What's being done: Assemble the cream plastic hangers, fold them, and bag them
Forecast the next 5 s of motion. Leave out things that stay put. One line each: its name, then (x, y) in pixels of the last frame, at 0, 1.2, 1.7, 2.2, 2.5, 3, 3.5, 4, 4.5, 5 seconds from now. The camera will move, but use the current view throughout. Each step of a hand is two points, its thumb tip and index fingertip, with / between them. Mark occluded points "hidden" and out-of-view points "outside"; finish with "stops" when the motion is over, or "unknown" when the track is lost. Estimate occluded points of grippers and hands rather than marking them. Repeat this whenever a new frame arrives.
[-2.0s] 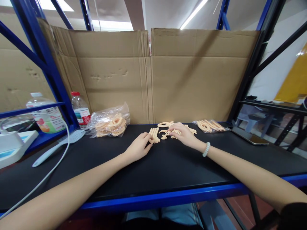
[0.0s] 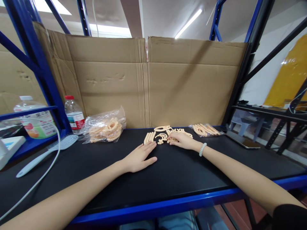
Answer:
cream folding plastic hanger: (162, 128) (162, 128) (162, 128) (162, 128) (162, 128) (162, 128) (161, 128) (163, 127) (165, 127) (161, 148)
left hand: (157, 159)/(158, 146) (156, 157)/(157, 143) (155, 155)/(155, 143) (156, 160)/(158, 144) (156, 159)/(158, 144) (156, 160)/(158, 145) (156, 131)/(157, 128) (160, 130)/(158, 129) (158, 133)/(159, 129) (159, 148)/(160, 141)
right hand: (170, 143)/(168, 141) (175, 134)/(173, 134) (184, 123)/(183, 126) (182, 138)/(178, 128) (179, 139)/(177, 133) (179, 136)/(177, 135) (179, 127)/(178, 129) (185, 121)/(184, 126) (175, 127)/(173, 127) (167, 147)/(167, 146)

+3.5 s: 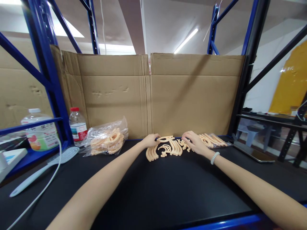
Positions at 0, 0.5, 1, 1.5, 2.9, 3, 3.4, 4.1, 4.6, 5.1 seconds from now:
cream folding plastic hanger: (165, 139) (166, 137) (168, 138) (165, 162) (161, 177) (159, 177) (156, 179) (158, 181) (153, 172) (149, 167)
cream plastic hanger arm: hidden hidden hidden hidden (180, 150) (182, 151) (183, 160) (183, 167) (189, 140) (192, 138)
left hand: (160, 141)/(161, 138) (163, 140)/(162, 139) (162, 145)/(163, 141) (163, 161)/(164, 153) (170, 168)/(171, 169) (171, 171)/(172, 170) (170, 170)/(169, 172) (168, 166)/(162, 175) (166, 162)/(165, 171) (158, 156)/(162, 157)
right hand: (184, 138)/(182, 140) (190, 132)/(188, 137) (180, 139)/(178, 137) (172, 161)/(172, 159) (173, 162)/(177, 159) (173, 162)/(176, 159) (172, 166)/(173, 166) (174, 163)/(173, 170) (182, 144)/(178, 147) (196, 142)/(190, 143)

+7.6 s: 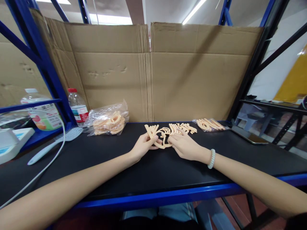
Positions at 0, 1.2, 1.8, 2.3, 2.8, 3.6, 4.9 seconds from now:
left hand: (160, 136)/(159, 138) (152, 132)/(154, 137) (153, 133)/(155, 138) (154, 132)/(155, 138) (154, 132)/(156, 138) (163, 140)/(162, 142) (158, 138)/(160, 134)
right hand: (174, 145)/(172, 147) (185, 123)/(181, 121) (184, 128)/(180, 129) (182, 132)/(180, 132) unknown

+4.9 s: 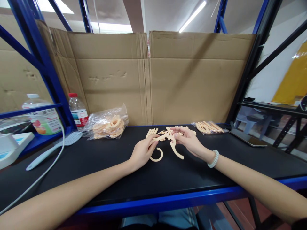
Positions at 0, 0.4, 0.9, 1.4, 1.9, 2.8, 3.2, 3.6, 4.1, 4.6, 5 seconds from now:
cream folding plastic hanger: (161, 141) (158, 146) (154, 152) (150, 155) (146, 157) (155, 149) (157, 151) (153, 146) (152, 151) (144, 139) (143, 136)
cream plastic hanger arm: (175, 149) (177, 151) (176, 154) (172, 150) (190, 123) hidden hidden hidden hidden hidden hidden
cream plastic hanger hook: (158, 156) (157, 158) (153, 162) (154, 162) (153, 158) (164, 145) hidden hidden hidden (170, 142) (171, 136)
left hand: (157, 141)/(160, 138) (158, 144)/(161, 139) (161, 150)/(156, 152) (159, 145)/(157, 152) (159, 140)/(157, 147) (155, 137)/(153, 139) (155, 140)/(151, 128) (164, 152)/(163, 150) (162, 157)/(161, 158) (155, 148)/(159, 151) (142, 142)/(149, 142)
right hand: (173, 134)/(170, 129) (168, 141)/(166, 147) (166, 149)/(168, 156) (167, 149)/(171, 154) (191, 125)/(184, 124) (165, 161)/(161, 157) (166, 156)/(166, 152) (166, 155)/(167, 152) (166, 161)/(167, 157) (169, 145)/(166, 147) (171, 138)/(169, 140)

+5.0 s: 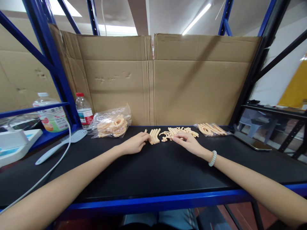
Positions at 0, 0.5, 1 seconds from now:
cream plastic hanger hook: (174, 136) (170, 127) (169, 131)
right hand: (173, 138)/(171, 140) (170, 134)/(167, 133) (175, 132)/(173, 132)

